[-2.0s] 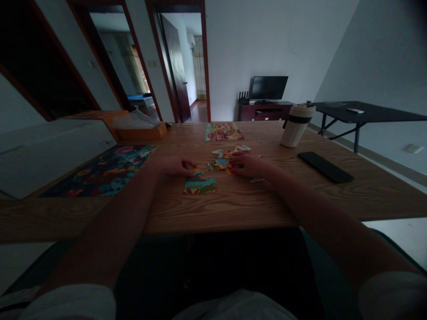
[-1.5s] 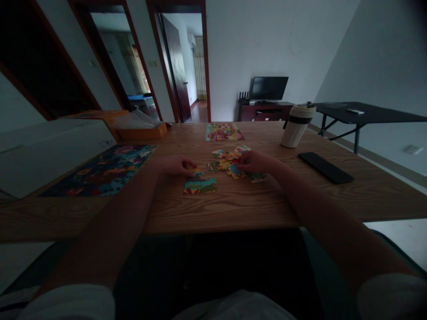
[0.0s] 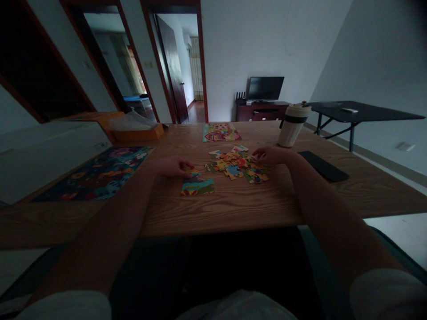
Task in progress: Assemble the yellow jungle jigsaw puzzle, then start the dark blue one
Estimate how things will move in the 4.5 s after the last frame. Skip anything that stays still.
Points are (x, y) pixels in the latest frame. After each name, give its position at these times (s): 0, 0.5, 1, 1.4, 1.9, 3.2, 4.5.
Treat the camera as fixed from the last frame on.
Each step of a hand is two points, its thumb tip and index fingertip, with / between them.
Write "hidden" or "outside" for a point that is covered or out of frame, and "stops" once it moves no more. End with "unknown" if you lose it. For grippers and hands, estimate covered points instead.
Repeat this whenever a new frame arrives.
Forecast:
right hand: (256, 163)/(251, 158) (253, 163)/(249, 157) (228, 169)/(225, 157) (238, 169)/(238, 168) (248, 160)/(247, 156) (247, 160)/(252, 160) (243, 154)/(244, 158)

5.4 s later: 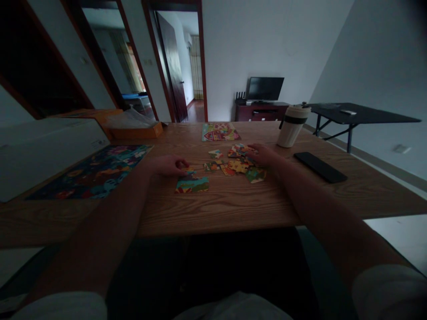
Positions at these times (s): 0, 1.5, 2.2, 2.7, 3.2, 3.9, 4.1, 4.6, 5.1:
partly assembled jungle puzzle section: (192, 182) (202, 191) (202, 193) (201, 192) (201, 192) (202, 192) (202, 193) (199, 192) (196, 189)
teal and orange puzzle piece: hidden (244, 144) (211, 180) (210, 180) (213, 179) (213, 178) (210, 180) (208, 180) (206, 178)
left hand: (189, 175)/(189, 167) (198, 184)/(196, 175) (199, 184)/(198, 177) (203, 180)/(202, 173) unknown
right hand: (245, 153)/(245, 148) (246, 145)/(243, 145) (216, 186)/(209, 185) (216, 186)/(212, 187) (222, 174)/(216, 170) (220, 174)/(216, 167) (214, 184)/(208, 175) (212, 183)/(207, 178) (244, 150)/(243, 150)

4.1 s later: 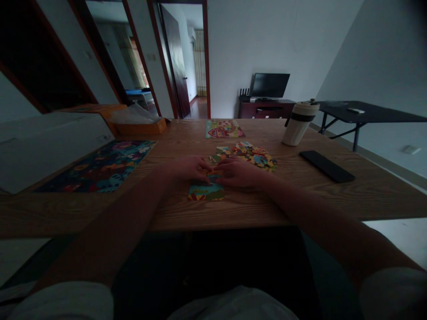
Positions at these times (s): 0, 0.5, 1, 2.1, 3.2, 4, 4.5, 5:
green and yellow edge puzzle piece: hidden hidden hidden hidden hidden (265, 163) (256, 186) (241, 183)
left hand: (210, 183)/(214, 175) (208, 183)/(209, 177) (202, 179)/(202, 173) (205, 178)/(207, 172) unknown
right hand: (218, 182)/(212, 172) (216, 180)/(211, 175) (248, 148)/(247, 148) (261, 166)/(257, 157) (260, 156)/(258, 151) (262, 155)/(260, 149) (263, 193)/(259, 192) unknown

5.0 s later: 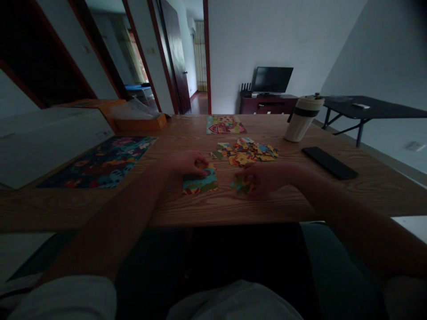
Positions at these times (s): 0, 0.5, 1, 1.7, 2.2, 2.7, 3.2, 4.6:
green and yellow edge puzzle piece: (242, 180) (229, 178) (223, 181) stops

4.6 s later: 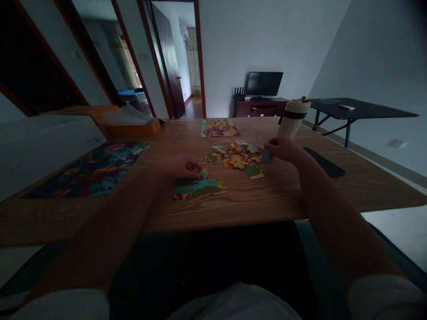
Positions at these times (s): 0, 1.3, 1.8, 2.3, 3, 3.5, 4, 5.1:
light blue and white puzzle piece: hidden (243, 152) (249, 143) (241, 141) (222, 174) (223, 173) (215, 160) (213, 173)
left hand: (201, 178)/(202, 172) (201, 178)/(201, 175) (202, 178)/(202, 173) (200, 178)/(202, 173) (202, 176)/(205, 172) (202, 174)/(204, 169) (203, 174)/(204, 169) (210, 176)/(212, 172)
right hand: (265, 146)/(266, 151) (239, 152)/(245, 152) (250, 146)/(250, 137) (244, 140)/(247, 136) (224, 171)/(220, 170) (217, 160)/(218, 165) (216, 165)/(218, 163) (217, 174)/(216, 171)

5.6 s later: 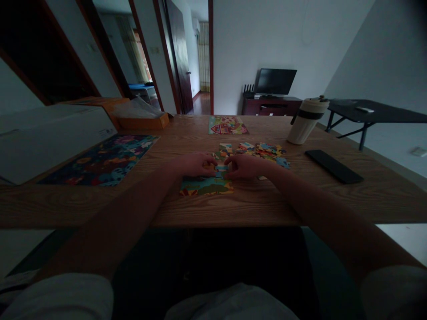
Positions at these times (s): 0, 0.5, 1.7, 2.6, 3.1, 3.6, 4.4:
left hand: (215, 175)/(218, 167) (212, 176)/(213, 168) (207, 174)/(209, 167) (208, 175)/(213, 170) (211, 172)/(214, 171) unknown
right hand: (226, 178)/(225, 167) (233, 153)/(240, 153) unknown

